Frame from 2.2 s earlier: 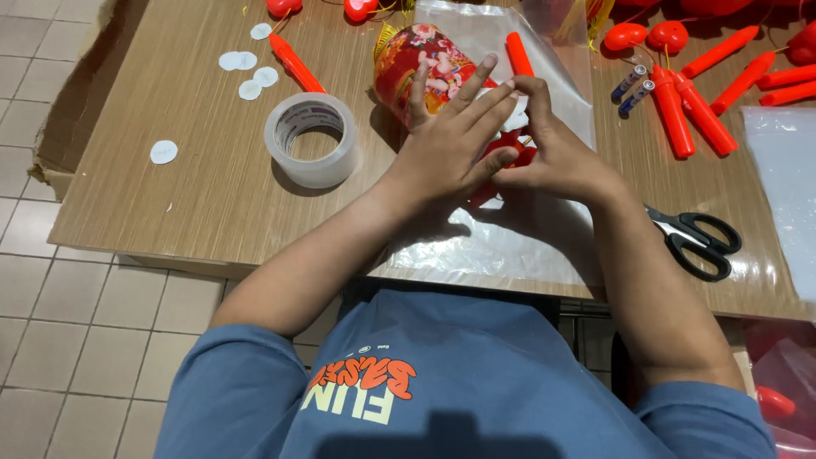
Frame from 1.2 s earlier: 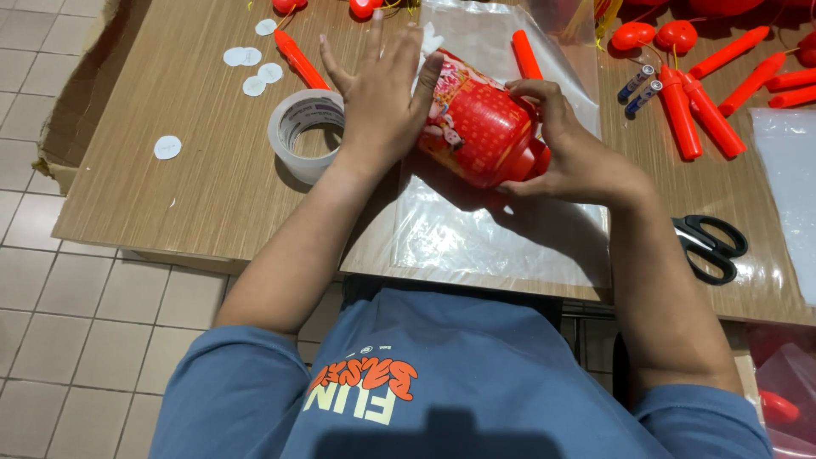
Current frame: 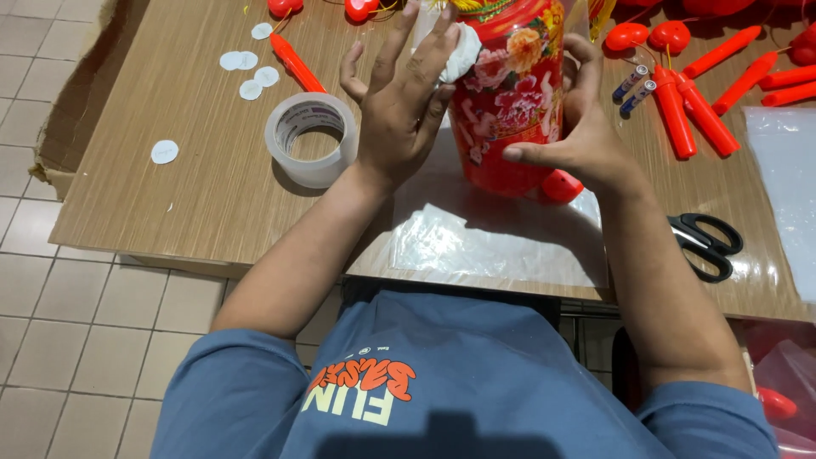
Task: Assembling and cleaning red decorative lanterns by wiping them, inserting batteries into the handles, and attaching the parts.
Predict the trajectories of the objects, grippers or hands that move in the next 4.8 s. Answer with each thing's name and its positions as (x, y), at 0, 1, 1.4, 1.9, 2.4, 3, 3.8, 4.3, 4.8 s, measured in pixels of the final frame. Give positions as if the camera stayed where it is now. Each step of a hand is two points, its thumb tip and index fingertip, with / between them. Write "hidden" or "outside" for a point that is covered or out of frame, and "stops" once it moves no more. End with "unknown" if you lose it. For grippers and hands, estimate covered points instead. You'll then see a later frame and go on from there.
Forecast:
red decorated lantern with yellow tassel: (507, 96) (463, 110) (461, 111) (493, 75) (493, 67) (471, 119) (501, 92) (498, 95) (493, 97)
crumpled white tissue: (459, 51) (395, 33) (428, 33) (411, 52) (478, 88) (422, 69) (422, 79) (431, 77) (430, 80)
left hand: (448, 84)/(454, 33) (382, 28)/(403, 24) (398, 38)/(433, 25) (407, 58)/(421, 49) (477, 124)/(477, 91) (432, 61)/(436, 67) (420, 86)/(421, 67) (431, 88)/(436, 72) (433, 85)/(435, 71)
right hand: (515, 147)/(560, 39) (478, 178)/(498, 77) (485, 186)/(509, 72) (481, 141)/(554, 35) (485, 133)/(544, 38) (489, 171)/(491, 91) (516, 169)/(546, 51) (510, 170)/(535, 55) (503, 165)/(528, 59)

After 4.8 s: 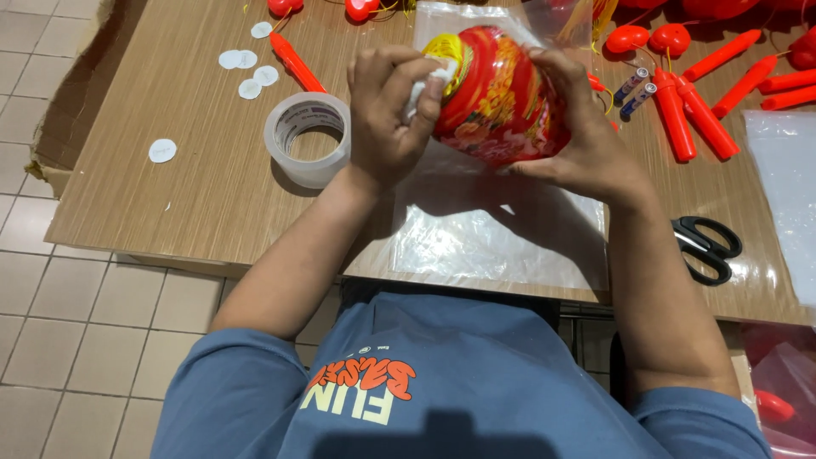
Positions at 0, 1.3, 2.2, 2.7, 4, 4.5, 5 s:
red decorated lantern with yellow tassel: (495, 97) (495, 89) (493, 100) (496, 88) (530, 78) (519, 69) (536, 68)
crumpled white tissue: (431, 79) (400, 67) (408, 72) (395, 70) (531, 129) (526, 121) (519, 121)
left hand: (434, 84)/(437, 70) (409, 57)/(409, 59) (418, 67)/(424, 64) (403, 59)/(404, 64) (515, 185)/(533, 139) (523, 162)/(537, 134) (506, 152)/(526, 132)
right hand: (503, 166)/(530, 58) (509, 163)/(543, 51) (506, 168)/(531, 60) (514, 161)/(552, 48) (592, 60)/(538, 47) (578, 55)/(514, 55) (597, 49)/(526, 47)

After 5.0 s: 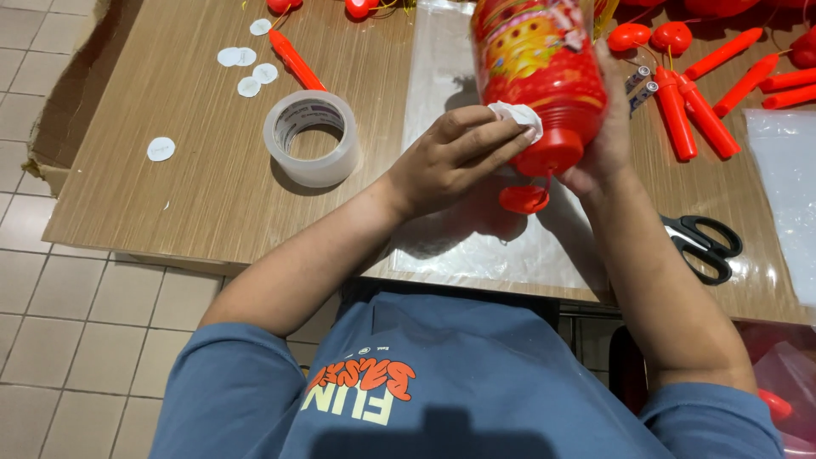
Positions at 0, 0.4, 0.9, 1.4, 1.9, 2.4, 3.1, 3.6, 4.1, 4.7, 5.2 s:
red decorated lantern with yellow tassel: (538, 66) (562, 57) (547, 62) (487, 109) (465, 107) (464, 97) (457, 117) (445, 92) (432, 99) (433, 92) (466, 120)
crumpled white tissue: (520, 120) (517, 120) (514, 116) (518, 126) (489, 120) (473, 92) (447, 111) (474, 118) (478, 125) (484, 125) (428, 92)
red handle cap with heart charm: (524, 198) (535, 189) (521, 200) (515, 224) (516, 200) (516, 200) hidden hidden hidden hidden hidden
left hand: (507, 151)/(528, 132) (510, 150)/(533, 136) (505, 152)/(525, 131) (507, 154)/(526, 141) (492, 131)/(503, 108) (477, 104)/(480, 75) (458, 79)/(455, 59) (489, 113)/(496, 75) (498, 129)/(501, 83) (504, 127)/(507, 83) (427, 59)/(427, 40)
right hand: (599, 48)/(527, 46) (635, 46)/(558, 36) (614, 45)/(542, 33) (521, 93)/(511, 93) (526, 97)/(526, 88) (488, 162)/(515, 90) (494, 188)/(509, 94) (473, 184)/(502, 88) (485, 177)/(500, 91) (488, 179)/(505, 90) (511, 188)/(523, 94)

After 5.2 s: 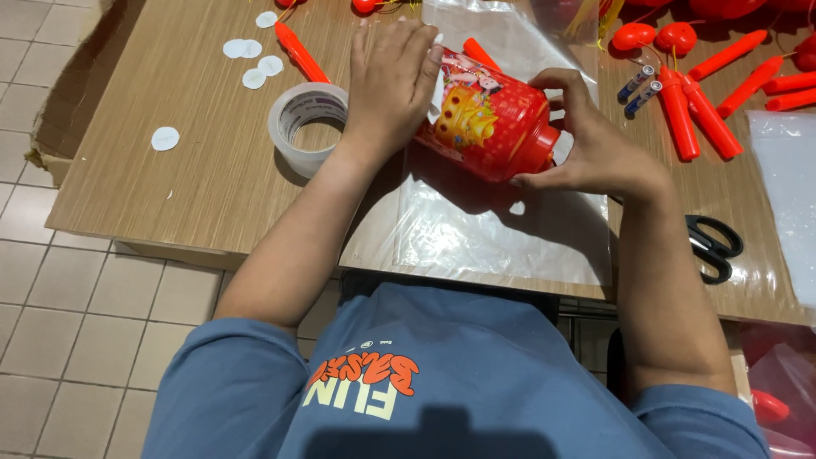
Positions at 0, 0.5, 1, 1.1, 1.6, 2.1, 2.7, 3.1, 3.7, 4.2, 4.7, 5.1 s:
red decorated lantern with yellow tassel: (474, 115) (502, 71) (494, 78) (478, 90) (472, 83) (473, 93) (468, 100) (467, 108) (478, 94) (503, 51) (503, 51) (471, 26)
crumpled white tissue: (436, 87) (383, 35) (448, 31) (500, 65) (488, 86) (475, 107) (465, 133) (463, 133) (470, 78) outside outside outside
red plastic handle tube: (481, 56) (481, 56) (481, 56) (481, 56) (481, 56) (524, 87) (523, 80) (526, 55) (532, 38) (582, 1) outside outside
red handle cap with heart charm: hidden (549, 163) (539, 165) (534, 169) (527, 181) (527, 181) (527, 181) (527, 181) (527, 181) (527, 181) (554, 112) (523, 98)
left hand: (437, 53)/(437, 34) (363, 2)/outside (440, 22)/outside (490, 68)/(507, 53) (499, 108)/(508, 81) (504, 151)/(502, 100) (492, 202)/(496, 149) (480, 202)/(486, 160) (460, 127)/(474, 111) outside outside (567, 65)/(563, 52)
right hand: (518, 184)/(532, 89) (534, 117)/(568, 62) (518, 130)/(548, 66) (504, 146)/(531, 82) (520, 142)/(528, 117) (527, 131)/(537, 100) (529, 146)/(538, 114) (541, 136)/(524, 112) (533, 109)/(524, 99) (573, 87)/(574, 87) (582, 71)/(589, 59) (530, 123)/(562, 76)

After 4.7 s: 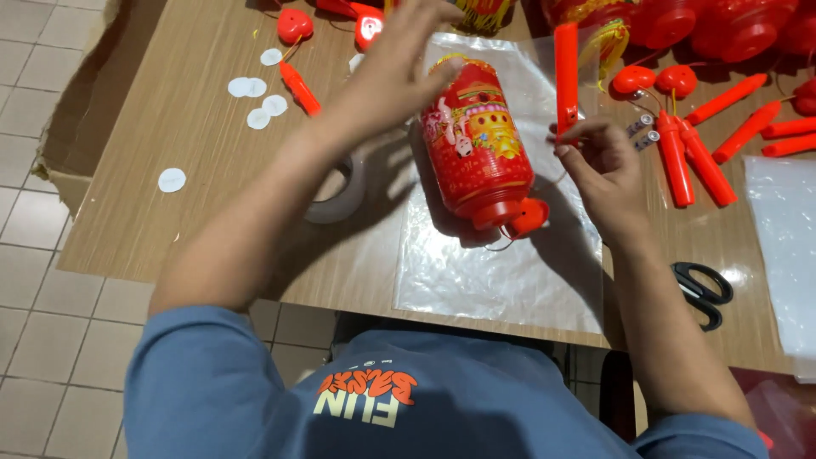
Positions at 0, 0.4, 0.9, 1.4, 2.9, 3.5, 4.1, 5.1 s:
red decorated lantern with yellow tassel: (474, 143) (445, 126) (426, 128) (498, 114) (500, 100) (522, 114) (509, 76) (509, 76)
red plastic handle tube: (566, 74) (538, 111) (688, 148) (779, 89) (527, 77) (514, 79) (526, 187) (523, 213)
red handle cap with heart charm: (529, 217) (493, 229) (583, 172) (579, 200) (408, 104) (418, 120) (488, 95) (491, 164)
blue and white AA battery: (645, 142) (645, 142) (645, 142) (645, 142) (645, 142) (645, 142) (645, 142) (640, 125)
left hand: (458, 64)/(461, 24) (541, 175)/(538, 153) (583, 195)/(559, 181) (657, 117)/(645, 165) (476, 62)/(449, 81) (486, 49)/(437, 93) (501, 101)/(488, 115) (493, 183)/(490, 151)
right hand: (561, 147)/(568, 138) (507, 213)/(539, 169) (684, 103)/(657, 163) (809, 8)/(795, 72) (522, 108)/(541, 77) (515, 91)/(505, 92) (528, 203)/(523, 188) (622, 115)/(629, 105)

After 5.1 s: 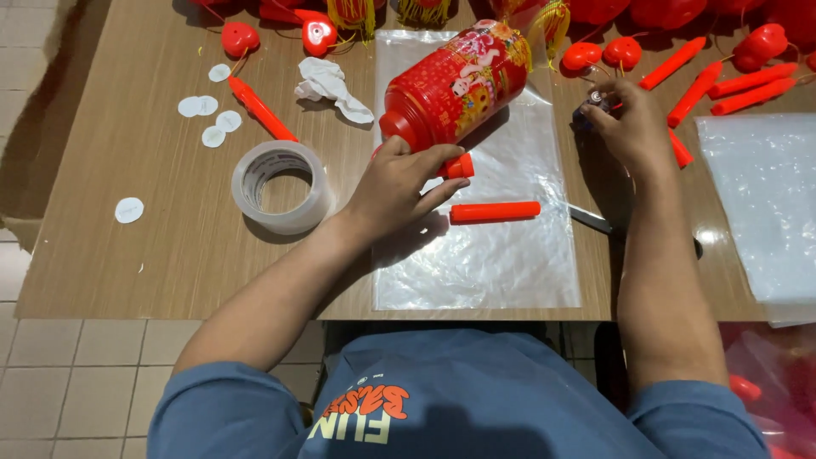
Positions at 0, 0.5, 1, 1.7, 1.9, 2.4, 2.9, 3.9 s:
red plastic handle tube: (495, 212) (495, 212) (495, 212) (448, 183) (444, 174) (445, 176) (444, 175) (446, 205)
red handle cap with heart charm: (456, 166) (446, 142) (443, 201) (368, 168) stops
blue and white AA battery: (589, 107) (502, 116) (526, 69) (531, 94) (492, 111) (460, 131) hidden hidden
blue and white AA battery: (602, 115) (521, 135) (552, 91) (556, 109) (519, 124) (488, 135) (482, 143) (544, 88)
left hand: (463, 185)/(457, 153) (450, 162)/(448, 132) (443, 203)/(426, 209) (463, 178)/(466, 165) (456, 172)/(460, 163) (456, 176)/(461, 162) (455, 175)/(462, 144) (450, 216)/(447, 202)
right hand: (585, 106)/(591, 96) (518, 128)/(515, 100) (547, 80)/(544, 46) (548, 116)/(541, 68) (507, 132)/(490, 93) (477, 151)/(461, 120) (469, 160)/(446, 116) (546, 116)/(530, 54)

